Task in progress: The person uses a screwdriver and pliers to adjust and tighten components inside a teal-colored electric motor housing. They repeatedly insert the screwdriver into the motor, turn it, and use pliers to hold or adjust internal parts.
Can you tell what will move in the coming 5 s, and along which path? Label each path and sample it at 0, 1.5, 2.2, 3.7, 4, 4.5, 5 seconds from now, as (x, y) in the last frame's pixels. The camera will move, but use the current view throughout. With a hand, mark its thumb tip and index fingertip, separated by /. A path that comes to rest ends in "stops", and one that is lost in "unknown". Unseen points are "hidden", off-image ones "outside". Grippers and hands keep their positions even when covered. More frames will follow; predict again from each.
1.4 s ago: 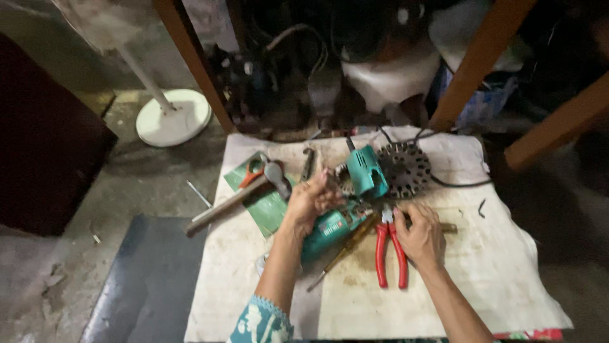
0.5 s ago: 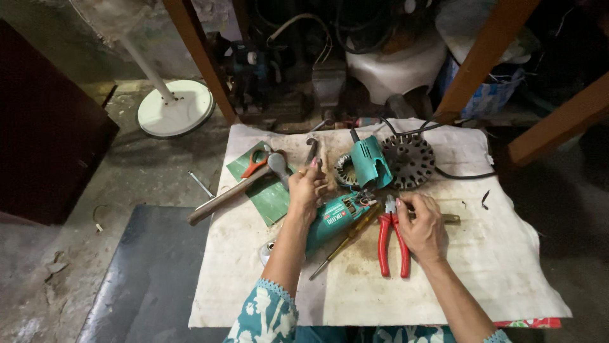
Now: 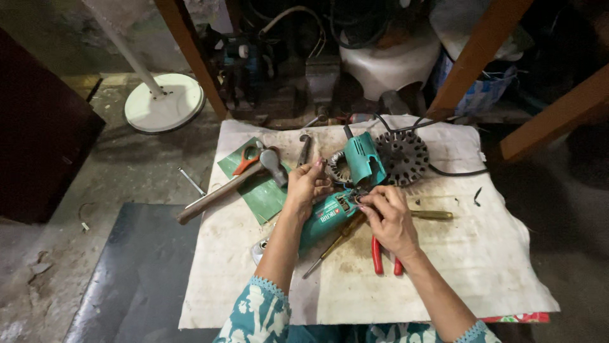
right hand: (363, 207)/(366, 200) (369, 195)/(368, 190) (345, 185)/(349, 184) (353, 209)/(359, 208) (350, 213)/(355, 212) (354, 208)/(354, 203) (355, 204)/(351, 199)

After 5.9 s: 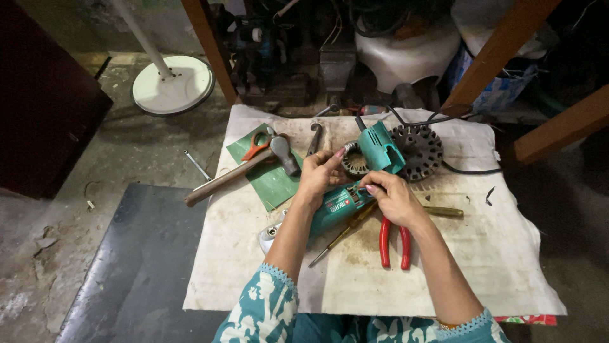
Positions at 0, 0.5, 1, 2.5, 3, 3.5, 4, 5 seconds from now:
left hand: (341, 152)/(343, 158) (340, 152)/(343, 157) (341, 153)/(343, 158) (364, 181)/(354, 168) (363, 198)/(357, 179) (364, 199)/(358, 178) (361, 194)/(357, 174) (360, 200)/(355, 178)
right hand: (367, 187)/(363, 185) (367, 189)/(362, 186) (366, 187)/(358, 186) (363, 207)/(367, 196) (384, 191)/(382, 189) (382, 192)/(380, 191) (380, 193)/(376, 174) (380, 193)/(372, 180)

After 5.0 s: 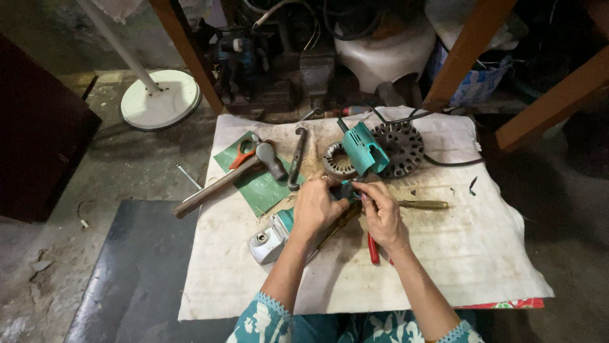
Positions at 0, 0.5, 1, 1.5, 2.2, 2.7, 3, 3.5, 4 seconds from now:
right hand: (364, 194)/(356, 182) (354, 197)/(352, 183) (346, 199)/(348, 180) (344, 201)/(350, 177) (340, 198)/(353, 181) (339, 196)/(352, 186) (343, 196)/(355, 186) (370, 185)/(371, 185) (373, 183)/(379, 168)

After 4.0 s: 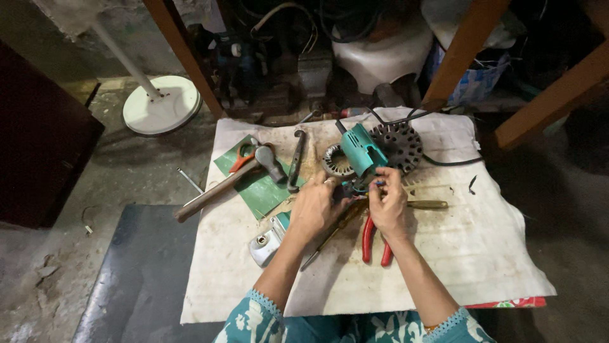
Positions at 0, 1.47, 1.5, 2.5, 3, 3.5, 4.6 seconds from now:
left hand: (345, 201)/(340, 181) (309, 162)/(312, 169) (309, 162)/(312, 170) (310, 162)/(314, 170) (311, 162)/(314, 171) (312, 163)/(314, 171) (347, 206)/(337, 185)
right hand: (373, 184)/(379, 169) (350, 203)/(337, 184) (350, 203)/(337, 184) (356, 195)/(332, 185) (353, 198)/(332, 184) (356, 198)/(333, 187) (356, 201)/(356, 179)

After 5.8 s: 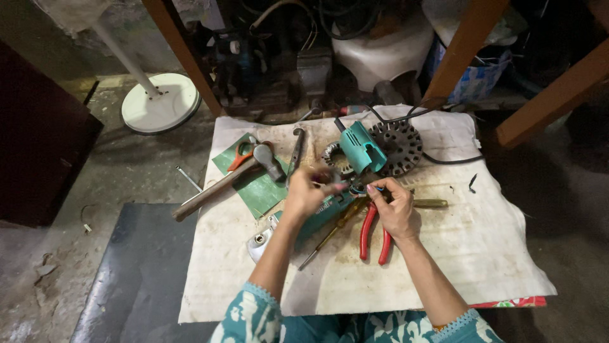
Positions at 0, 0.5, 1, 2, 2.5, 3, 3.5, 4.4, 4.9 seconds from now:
left hand: (342, 186)/(332, 171) (340, 199)/(337, 179) stops
right hand: (369, 188)/(371, 189) (369, 187)/(370, 189) (368, 187)/(369, 190) (353, 202)/(352, 186) (442, 185)/(441, 182) (407, 190)/(414, 189) (390, 177)/(395, 175) (344, 182)/(347, 181) (344, 182)/(347, 180)

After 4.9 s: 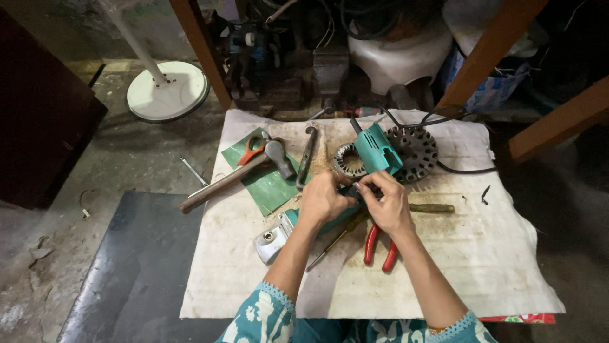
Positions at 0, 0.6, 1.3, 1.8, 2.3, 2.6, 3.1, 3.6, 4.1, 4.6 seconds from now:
left hand: (354, 201)/(348, 182) (354, 206)/(350, 181) (353, 191)/(348, 184) stops
right hand: (359, 185)/(362, 183) (370, 194)/(369, 181) (367, 187)/(365, 184) (363, 190)/(363, 185) stops

